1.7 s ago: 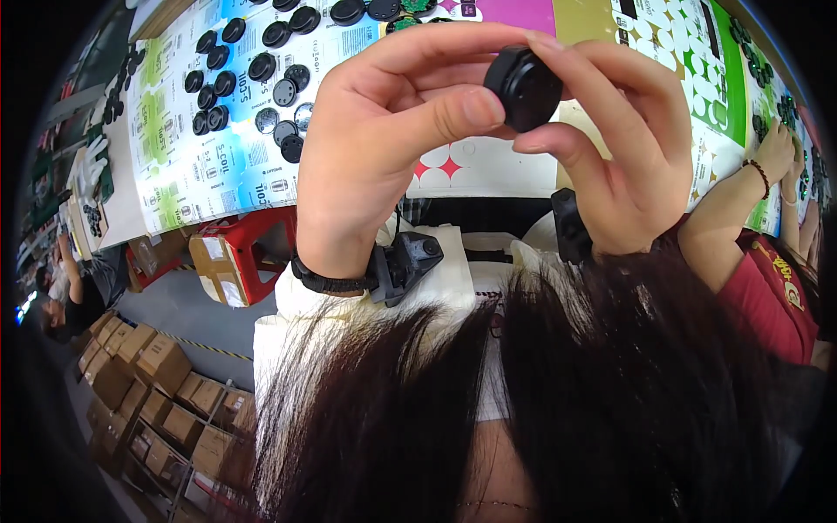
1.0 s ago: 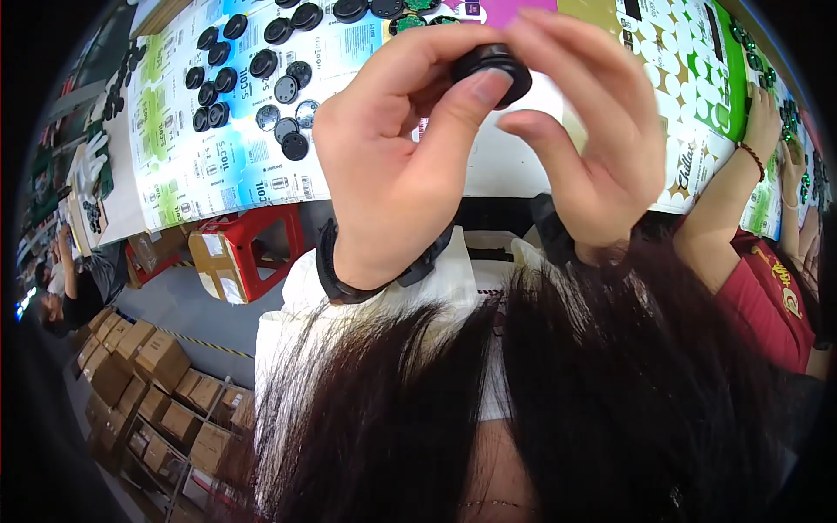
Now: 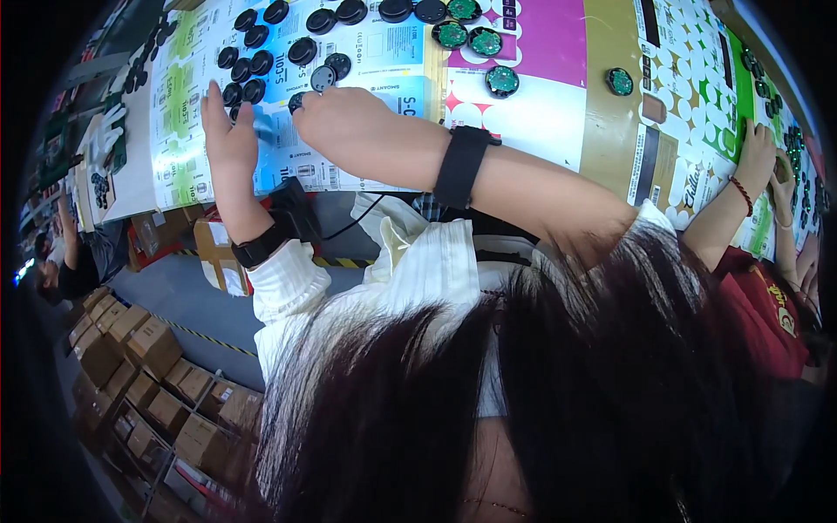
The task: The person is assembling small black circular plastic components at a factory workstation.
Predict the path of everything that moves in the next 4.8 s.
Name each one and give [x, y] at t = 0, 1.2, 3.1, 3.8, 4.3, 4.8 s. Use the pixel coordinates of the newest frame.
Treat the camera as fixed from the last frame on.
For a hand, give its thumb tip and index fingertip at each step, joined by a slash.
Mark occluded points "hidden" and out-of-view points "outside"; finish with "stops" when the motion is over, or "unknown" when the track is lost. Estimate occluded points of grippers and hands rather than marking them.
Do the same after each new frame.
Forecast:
black housing with green circuit board: [451, 35] [423, 30] [628, 97] [641, 108] [616, 90] [510, 55]
black housing with green circuit board: [501, 81] [480, 82] hidden hidden hidden hidden
flat black round cap: hidden hidden [651, 109] [667, 115] [627, 94] [509, 58]
left hand: [243, 101]/[227, 84] [415, 34]/[412, 17] [621, 93]/[615, 66] [642, 103]/[632, 79] [612, 102]/[619, 73] [503, 61]/[519, 45]
right hand: [336, 139]/[316, 125] [533, 105]/[541, 96] [622, 136]/[657, 85] [611, 158]/[658, 83] [596, 123]/[628, 69] [518, 76]/[511, 24]

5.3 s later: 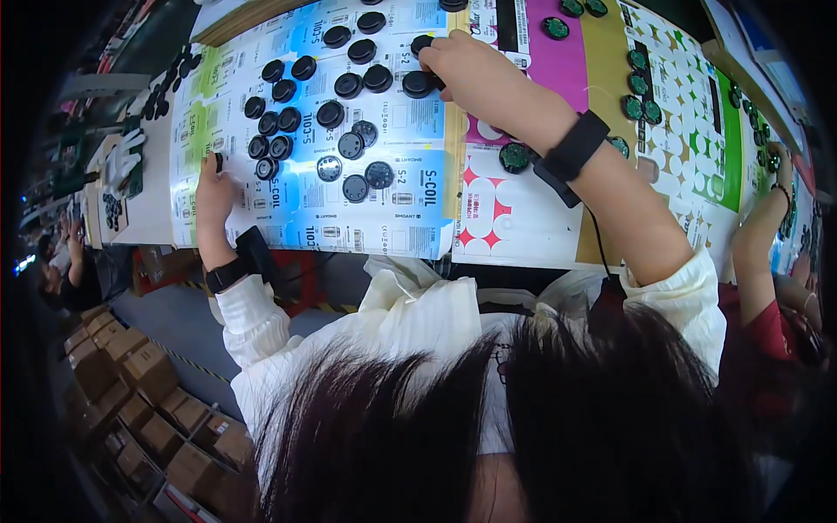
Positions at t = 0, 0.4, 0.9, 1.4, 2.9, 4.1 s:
black housing with green circuit board: [217, 162] [234, 146] stops
black housing with green circuit board: [482, 82] [482, 82] [497, 78] [599, 154] [620, 184] [595, 175]
flat black round cap: [441, 81] [555, 36] [609, 144] [610, 167] [620, 188] [586, 175]
left hand: [219, 170]/[214, 152] [408, 80]/[408, 59] [502, 86]/[505, 66] [592, 162]/[600, 127] [611, 187]/[605, 134] [584, 181]/[592, 143]
right hand: [445, 82]/[432, 66] [564, 50]/[569, 18] [620, 151]/[617, 122] [624, 176]/[636, 129] [596, 236]/[639, 163] [588, 196]/[617, 151]

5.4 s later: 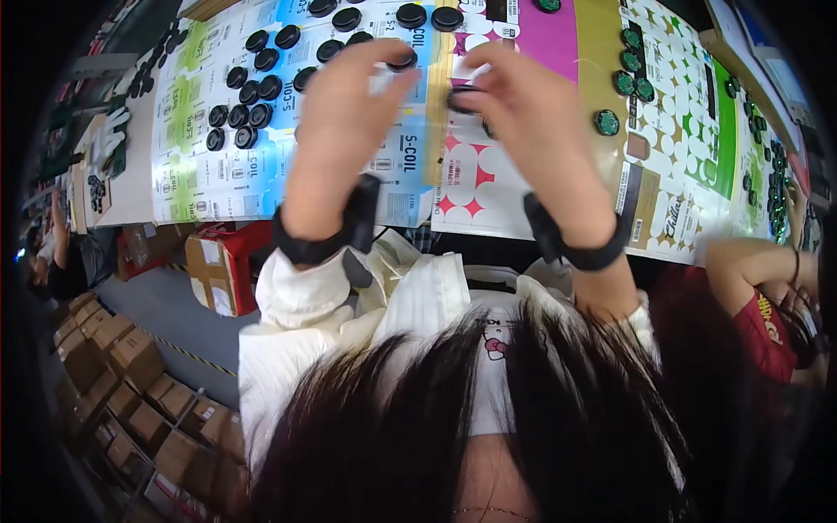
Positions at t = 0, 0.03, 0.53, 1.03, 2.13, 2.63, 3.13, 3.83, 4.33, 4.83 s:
black housing with green circuit board: [501, 89] [501, 89] [557, 86] [599, 132] [615, 154] [607, 151] [517, 132] [228, 148] stops
black housing with green circuit board: [506, 123] [506, 123] [506, 123] [506, 123] [506, 123] [506, 123] [506, 123] [506, 123] [517, 122] [587, 128]
flat black round cap: [463, 99] [497, 98] [637, 133] [645, 147] [654, 170] [641, 162] [523, 142] hidden hidden hidden
flat black round cap: [315, 128] [315, 128] [315, 128] [315, 128] [315, 128] [315, 128] [315, 128] [456, 112] [593, 125] [605, 146]
left hand: [410, 77]/[405, 52] [439, 77]/[431, 56] [557, 95]/[563, 74] [606, 148]/[611, 114] [602, 152]/[602, 110] [597, 157]/[598, 116] [510, 131]/[518, 103] [235, 143]/[215, 130] [514, 123]/[513, 97] [588, 139]/[596, 106]
right hand: [474, 94]/[466, 63] [501, 100]/[495, 66] [630, 136]/[635, 114] [614, 156]/[633, 114] unknown

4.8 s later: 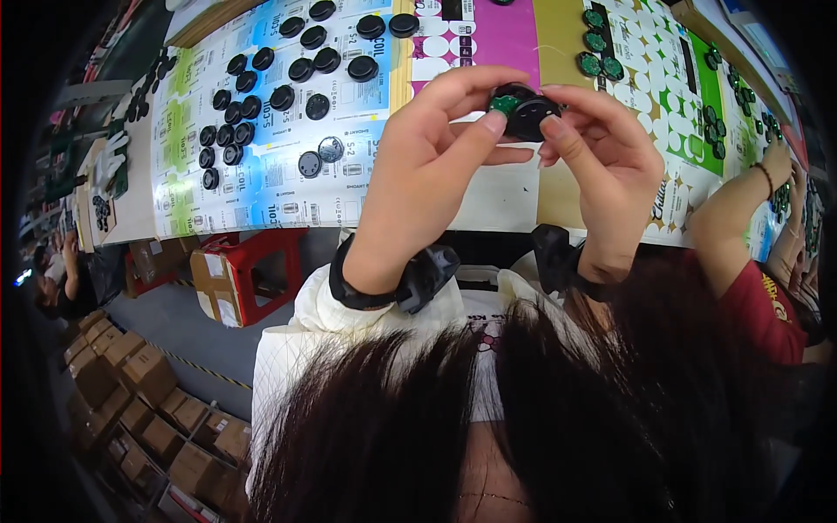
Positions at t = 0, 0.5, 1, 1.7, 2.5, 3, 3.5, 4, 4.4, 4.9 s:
black housing with green circuit board: [509, 105] [502, 121] [514, 126] [472, 125] [253, 151] [265, 145] stops
black housing with green circuit board: [573, 105] [573, 105] [573, 105] [573, 105] [573, 105] [575, 106] [545, 119] [516, 133] [546, 126] [537, 127]
flat black round cap: [534, 119] [527, 120] [532, 132] [477, 131] hidden hidden hidden hidden hidden hidden
flat black round cap: [316, 106] [316, 106] [316, 106] [316, 106] [468, 86] [607, 102] [637, 127] [599, 126] [567, 139] [554, 129]
left hand: [510, 115]/[517, 82] [499, 119]/[502, 80] [500, 139]/[514, 79] [484, 124]/[484, 94] [285, 160]/[264, 139] [542, 110]/[548, 90] [548, 107]/[545, 90] [511, 133]/[519, 109] [546, 134]/[556, 101] [526, 123]/[536, 85]
right hand: [545, 128]/[544, 91] [521, 145]/[538, 83] [517, 171]/[536, 92] [498, 140]/[498, 92] [323, 115]/[311, 95] [603, 100]/[606, 83] [644, 135]/[651, 119] [607, 135]/[615, 105] [576, 145]/[581, 112] [548, 153]/[573, 98]

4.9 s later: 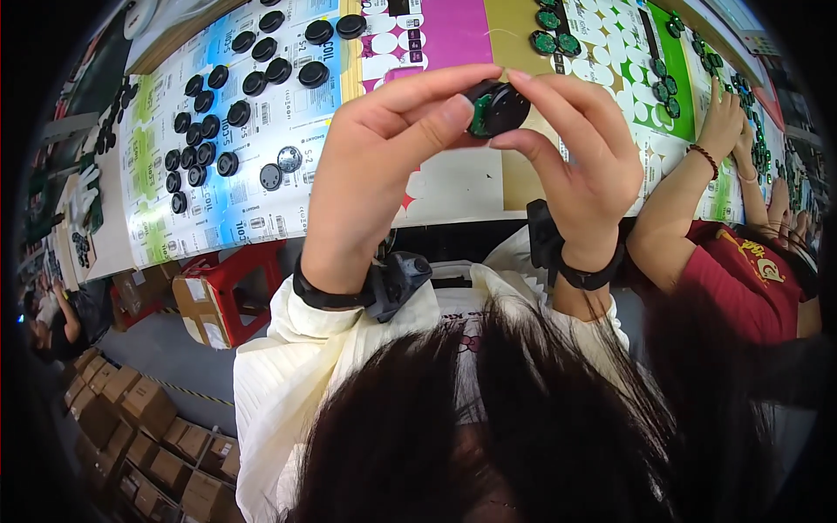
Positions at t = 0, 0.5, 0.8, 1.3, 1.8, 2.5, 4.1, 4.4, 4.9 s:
black housing with green circuit board: [485, 109] [493, 112] [489, 112] [486, 114] [382, 90] [300, 107] stops
black housing with green circuit board: hidden hidden hidden hidden hidden hidden [429, 92] [440, 91] [446, 112]
flat black round cap: [505, 109] [508, 121] [503, 119] [489, 122] hidden hidden hidden hidden hidden
flat black round cap: [289, 158] [289, 158] [289, 158] [289, 158] [289, 158] hidden [470, 91] [471, 88] [472, 109]
black housing with green circuit board: outside outside outside outside outside [449, 14] [448, 36] stops
left hand: [473, 105]/[483, 66] [469, 124]/[487, 68] [471, 122]/[480, 66] [483, 113]/[485, 83] [366, 96]/[375, 72] [325, 110]/[283, 77] [446, 91]/[443, 68] [455, 103]/[454, 58] [442, 114]/[450, 72]
right hand: [503, 135]/[521, 74] [499, 156]/[523, 83] [503, 152]/[519, 83] [485, 138]/[504, 71] [432, 76]/[437, 26] [435, 33]/outside [511, 114]/[491, 74] [501, 114]/[475, 71] [483, 136]/[471, 74]

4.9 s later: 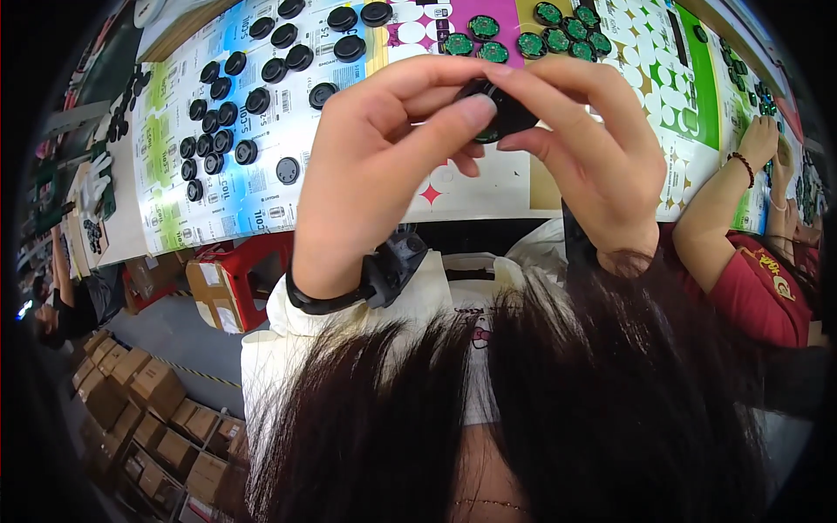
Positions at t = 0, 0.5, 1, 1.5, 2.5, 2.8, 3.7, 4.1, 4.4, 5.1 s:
black housing with green circuit board: [481, 111] [499, 102] [506, 109] [505, 105] [469, 150] [482, 143] [435, 133] [297, 144] [215, 202] [225, 178]
flat black round cap: [510, 111] [520, 104] [524, 111] [517, 106] [442, 168] [435, 157] [391, 152] hidden hidden hidden
flat black round cap: [288, 170] [288, 170] [288, 170] [288, 170] [288, 170] [288, 170] [288, 170] [350, 149] [400, 136] [509, 119]
left hand: [478, 113]/[485, 69] [487, 123]/[499, 55] [490, 137]/[501, 59] [505, 132]/[505, 63] [432, 129]/[481, 94] [452, 135]/[491, 89] [459, 140]/[460, 83] [320, 132]/[323, 104] [229, 197]/[211, 185] [466, 40]/[451, 21]

